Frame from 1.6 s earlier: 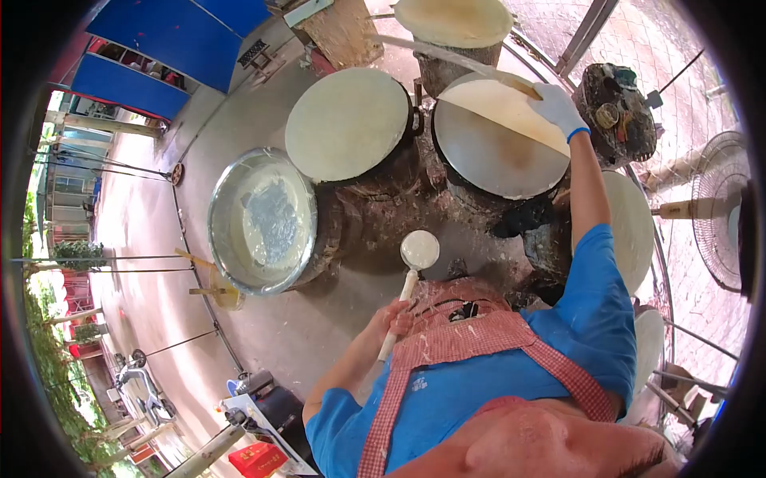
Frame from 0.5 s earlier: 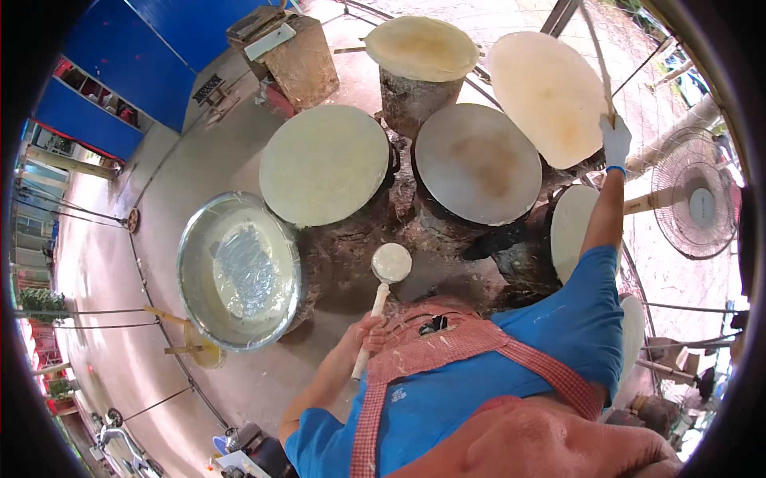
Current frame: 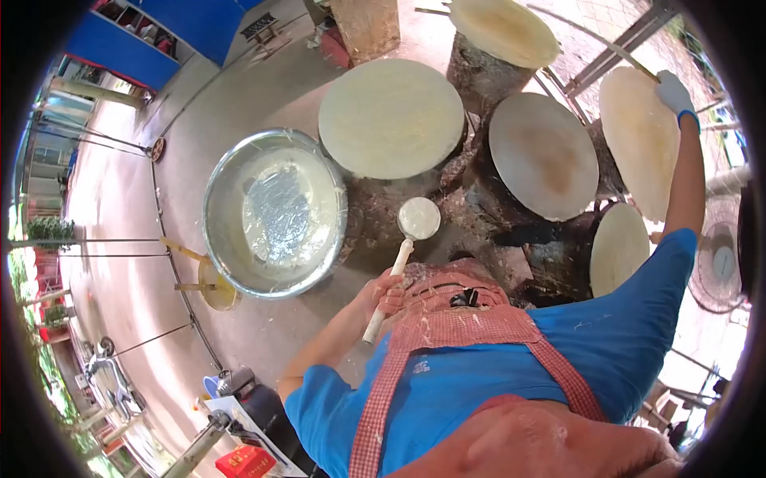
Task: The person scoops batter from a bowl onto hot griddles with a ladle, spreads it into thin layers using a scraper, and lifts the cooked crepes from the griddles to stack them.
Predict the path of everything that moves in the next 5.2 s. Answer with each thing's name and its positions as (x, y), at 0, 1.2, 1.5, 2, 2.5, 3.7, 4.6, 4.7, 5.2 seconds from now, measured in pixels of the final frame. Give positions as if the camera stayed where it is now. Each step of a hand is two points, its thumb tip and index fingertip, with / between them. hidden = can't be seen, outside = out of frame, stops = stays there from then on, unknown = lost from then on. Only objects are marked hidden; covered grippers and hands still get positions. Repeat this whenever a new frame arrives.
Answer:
ladle with pale handle: (403, 255) (408, 200) (412, 196) (355, 234) (284, 277) (292, 255) (212, 284) (200, 270) (270, 228)
long flat wooden scraper: (598, 41) (581, 26) (521, 12) (453, 21) (309, 210) (320, 244) (298, 253) (292, 244) (370, 240)
large round thin crepe: (640, 137) (501, 33) stops
left hand: (400, 277)/(402, 268) (406, 224)/(411, 219) (410, 222)/(416, 216) (361, 251)/(365, 240) (292, 280)/(293, 283) (295, 259)/(297, 262) (210, 286)/(215, 301) (209, 293)/(218, 309) (262, 262)/(275, 284)
right hand: (658, 82)/(659, 78) (560, 48)/(557, 55) (541, 51)/(548, 57) (478, 45)/(486, 33) (327, 190)/(331, 187) (361, 262)/(357, 244) (349, 281)/(362, 272) (352, 286)/(363, 274) (420, 303)/(426, 295)

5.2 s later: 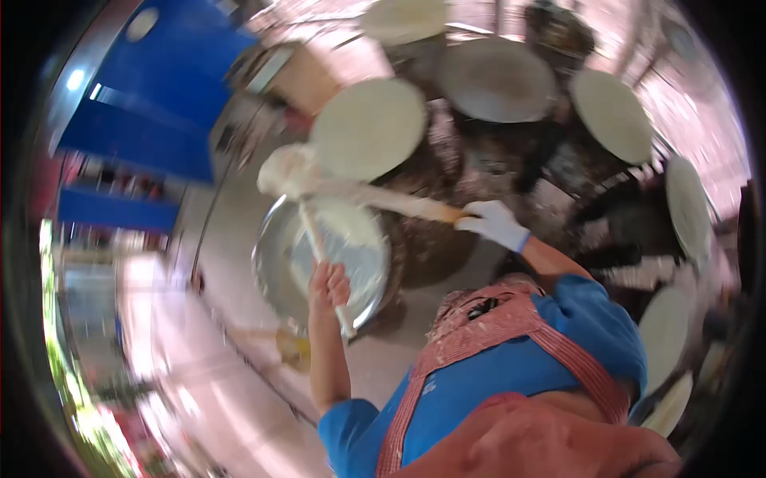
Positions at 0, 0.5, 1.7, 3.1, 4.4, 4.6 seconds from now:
ladle with pale handle: (309, 225) (485, 95) (439, 116) (444, 153) (438, 213) (430, 213)
long flat wooden scraper: (393, 201) (575, 137) (525, 72) (520, 55) (491, 67) (509, 101)
left hand: (315, 259)/(332, 270) (481, 112)/(483, 112) (443, 139)/(434, 117) (463, 184)/(442, 168) (460, 233)/(438, 225) (449, 238)/(430, 227)
right hand: (462, 227)/(466, 223) (606, 186)/(609, 186) (531, 98)/(530, 98) (544, 73)/(540, 77) (523, 71)/(522, 74) (565, 105)/(561, 105)

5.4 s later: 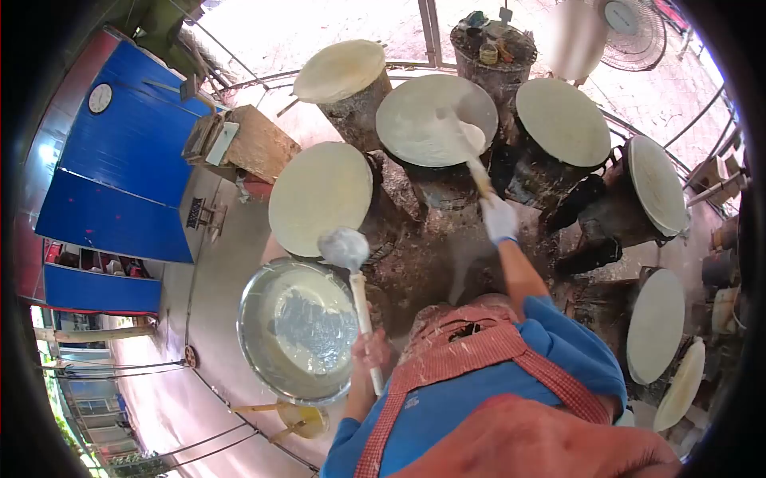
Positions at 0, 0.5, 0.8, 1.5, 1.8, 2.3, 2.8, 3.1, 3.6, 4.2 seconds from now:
ladle with pale handle: (358, 290) (376, 280) (389, 268) (420, 246) (419, 247) (389, 249) (384, 183) (412, 149) (444, 189) (586, 226)
long flat wooden scraper: (468, 153) (442, 161) (478, 127) (477, 91) (460, 125) (479, 122) (479, 119) (487, 135) (478, 158) (623, 217)
left hand: (365, 334)/(371, 325) (377, 320)/(381, 299) (391, 301)/(393, 285) (428, 275)/(427, 263) (427, 274)/(425, 264) (390, 270)/(389, 278) (389, 196)/(385, 209) (429, 156)/(418, 155) (439, 199)/(444, 201) (576, 227)/(585, 233)
right hand: (482, 201)/(485, 197) (473, 185)/(476, 184) (490, 162)/(492, 160) (501, 120)/(502, 121) (484, 147)/(483, 145) (503, 151)/(503, 149) (504, 146)/(508, 143) (512, 166)/(513, 164) (518, 213)/(525, 194) (618, 273)/(625, 274)

